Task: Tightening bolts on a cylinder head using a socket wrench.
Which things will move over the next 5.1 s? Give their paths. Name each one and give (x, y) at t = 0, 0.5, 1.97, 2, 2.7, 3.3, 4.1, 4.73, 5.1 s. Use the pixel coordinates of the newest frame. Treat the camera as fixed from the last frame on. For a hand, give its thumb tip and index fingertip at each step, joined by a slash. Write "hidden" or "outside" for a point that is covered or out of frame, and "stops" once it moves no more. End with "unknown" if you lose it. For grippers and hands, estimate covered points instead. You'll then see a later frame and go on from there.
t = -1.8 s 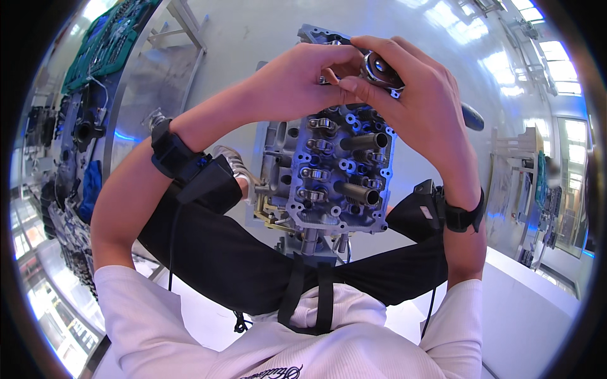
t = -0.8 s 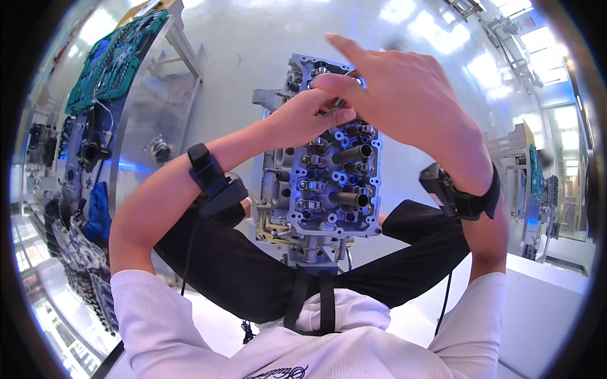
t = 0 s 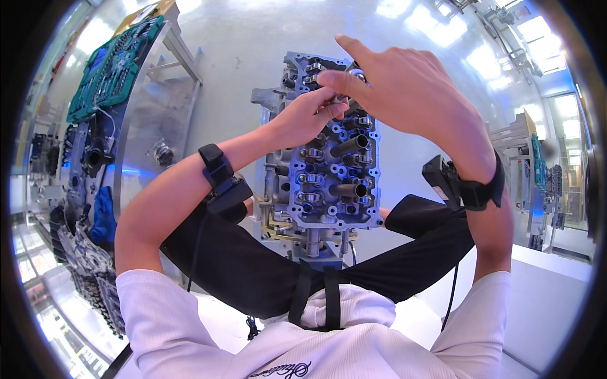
chrome ratchet socket wrench with black grip: (357, 74) (301, 56) (370, 32) (392, 43) hidden hidden (264, 117) (353, 132) (274, 69)
left hand: (344, 108)/(346, 106) (336, 106)/(339, 105) (329, 97)/(329, 87) (331, 98)/(331, 92) (329, 106)/(328, 94) (329, 104)/(327, 100) (319, 105)/(318, 98) (330, 102)/(332, 100) (309, 92)/(317, 91)
right hand: (330, 78)/(345, 40) (282, 80)/(295, 35) (299, 84)/(315, 37) (305, 83)/(323, 38) (311, 87)/(331, 48) (311, 99)/(333, 56) (287, 123)/(301, 61) (356, 135)/(355, 101) (289, 159)/(272, 96)

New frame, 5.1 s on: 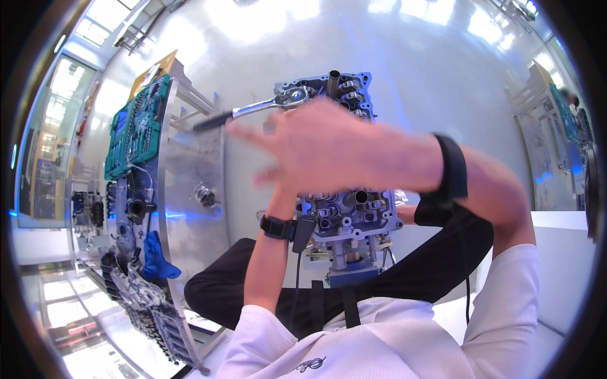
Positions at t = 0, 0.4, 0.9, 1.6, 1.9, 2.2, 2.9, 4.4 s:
chrome ratchet socket wrench with black grip: (252, 108) (306, 99) (303, 73) (353, 57) (345, 83) (335, 112) (316, 171) (301, 54)
left hand: (288, 119)/(299, 114) (316, 122)/(320, 123) (330, 117)/(330, 113) (315, 122)/(310, 109) (303, 128)/(297, 116) (306, 129)/(299, 114) (285, 132)/(275, 117) (290, 119)/(271, 102)
right hand: (265, 188)/(239, 139) (308, 125)/(293, 75) (279, 122)/(277, 77) (267, 123)/(272, 75) (249, 162)/(255, 105) (266, 126)/(276, 81) (248, 152)/(258, 97) (244, 130)/(255, 84)

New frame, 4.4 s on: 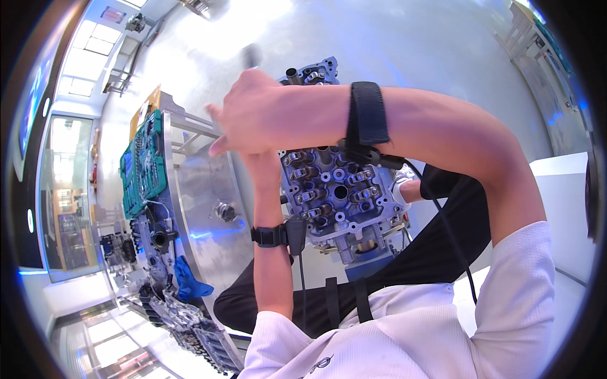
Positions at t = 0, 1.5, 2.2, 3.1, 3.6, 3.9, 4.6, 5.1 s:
chrome ratchet socket wrench with black grip: (251, 66) hidden (309, 69) (322, 95) (329, 110) (313, 86) (327, 54) (315, 51)
left hand: (263, 129)/(243, 118) (272, 136)/(259, 121) (289, 134)/(277, 114) (282, 132)/(272, 122) (281, 114)/(289, 114) (294, 103)/(301, 110) (301, 82)/(317, 88) (293, 73)/(321, 79)
right hand: (213, 158)/(215, 110) (215, 185)/(205, 132) (235, 156)/(230, 109) (228, 157)/(246, 117) (350, 83)/(350, 61) (344, 74)/(333, 58) (353, 47)/(359, 35) (327, 61)/(351, 43)

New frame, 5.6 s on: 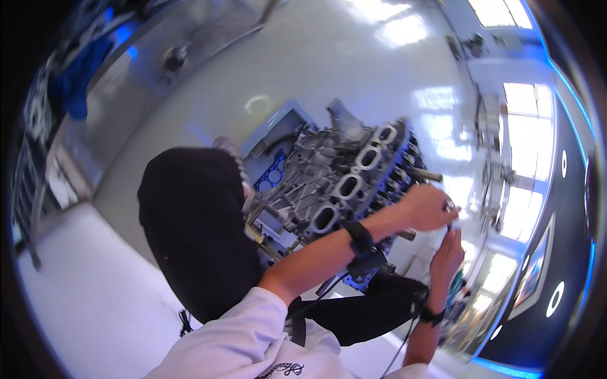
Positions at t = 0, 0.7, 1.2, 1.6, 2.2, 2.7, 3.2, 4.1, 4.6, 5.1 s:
chrome ratchet socket wrench with black grip: (451, 220) (443, 206) (446, 197) (441, 199) (495, 222) (456, 242) (445, 254) (444, 238) (438, 240) (430, 263)
left hand: (457, 215)/(439, 215) (445, 189)/(424, 199) (448, 169)/(424, 176) (441, 178)/(420, 185) (504, 198)/(485, 207) (461, 214)/(446, 220) (459, 226)/(440, 231) (447, 215)/(431, 218) (445, 216)/(426, 221) (454, 225)/(439, 225)
right hand: (450, 229)/(449, 229) (437, 210)/(444, 212) (450, 209)/(453, 208) (441, 208)/(445, 201) (487, 232)/(494, 232) (455, 252)/(459, 253) (440, 268)/(444, 266) (445, 250)/(454, 244) (435, 255)/(446, 250) (292, 326)/(292, 324)

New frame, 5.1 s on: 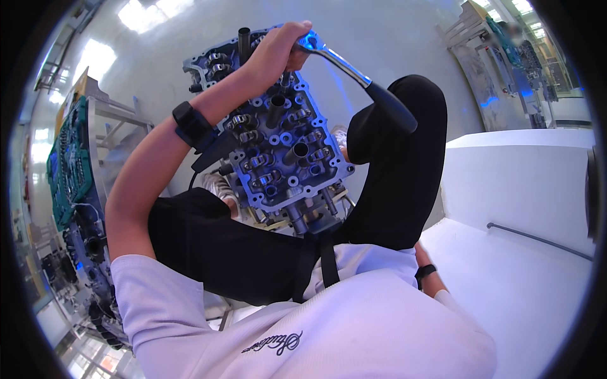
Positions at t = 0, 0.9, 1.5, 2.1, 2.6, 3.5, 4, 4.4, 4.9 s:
chrome ratchet socket wrench with black grip: (356, 76) (358, 71) (345, 58) (347, 61) (331, 70) (342, 38) (336, 59) (331, 62) (332, 31)
left hand: (298, 25)/(288, 53) (310, 21)/(291, 53) (293, 15)/(281, 40) (287, 18)/(281, 43) (267, 39)/(277, 70) (294, 16)/(278, 46) (297, 22)/(293, 50) (296, 20)/(293, 48) (302, 33)/(282, 57)
right hand: (404, 231)/(403, 228) (461, 162)/(457, 158) (406, 208)/(406, 204) (396, 133)/(401, 117) (355, 86)/(362, 66) (366, 50)/(368, 43) (357, 79)/(364, 75) (349, 90)/(354, 82) (362, 37)/(360, 23)

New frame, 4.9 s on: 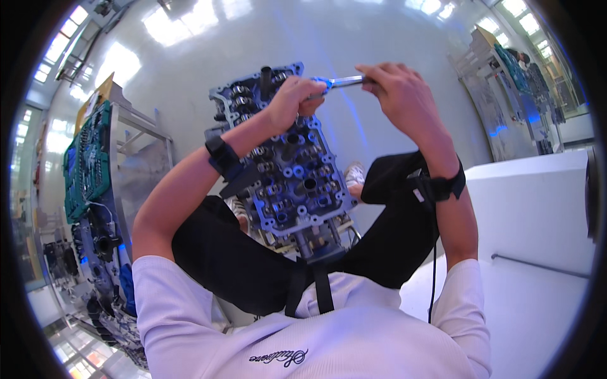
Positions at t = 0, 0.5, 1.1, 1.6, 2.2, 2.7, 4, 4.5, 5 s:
chrome ratchet socket wrench with black grip: (346, 81) (333, 76) (356, 77) (350, 88) (321, 106) (321, 100) (351, 76) (333, 82) (333, 78)
left hand: (321, 82)/(303, 102) (323, 87)/(324, 97) (346, 75)/(342, 101) (344, 93)/(341, 111) (295, 86)/(299, 111) (292, 77)/(298, 103) (333, 67)/(323, 90) (306, 68)/(302, 91) (319, 72)/(320, 102)
right hand: (371, 88)/(370, 74) (359, 73)/(346, 60) (363, 73)/(347, 55) (365, 89)/(358, 75) (343, 120)/(338, 111) (338, 110)/(335, 94) (360, 83)/(355, 74) (338, 91)/(335, 77) (341, 82)/(332, 68)

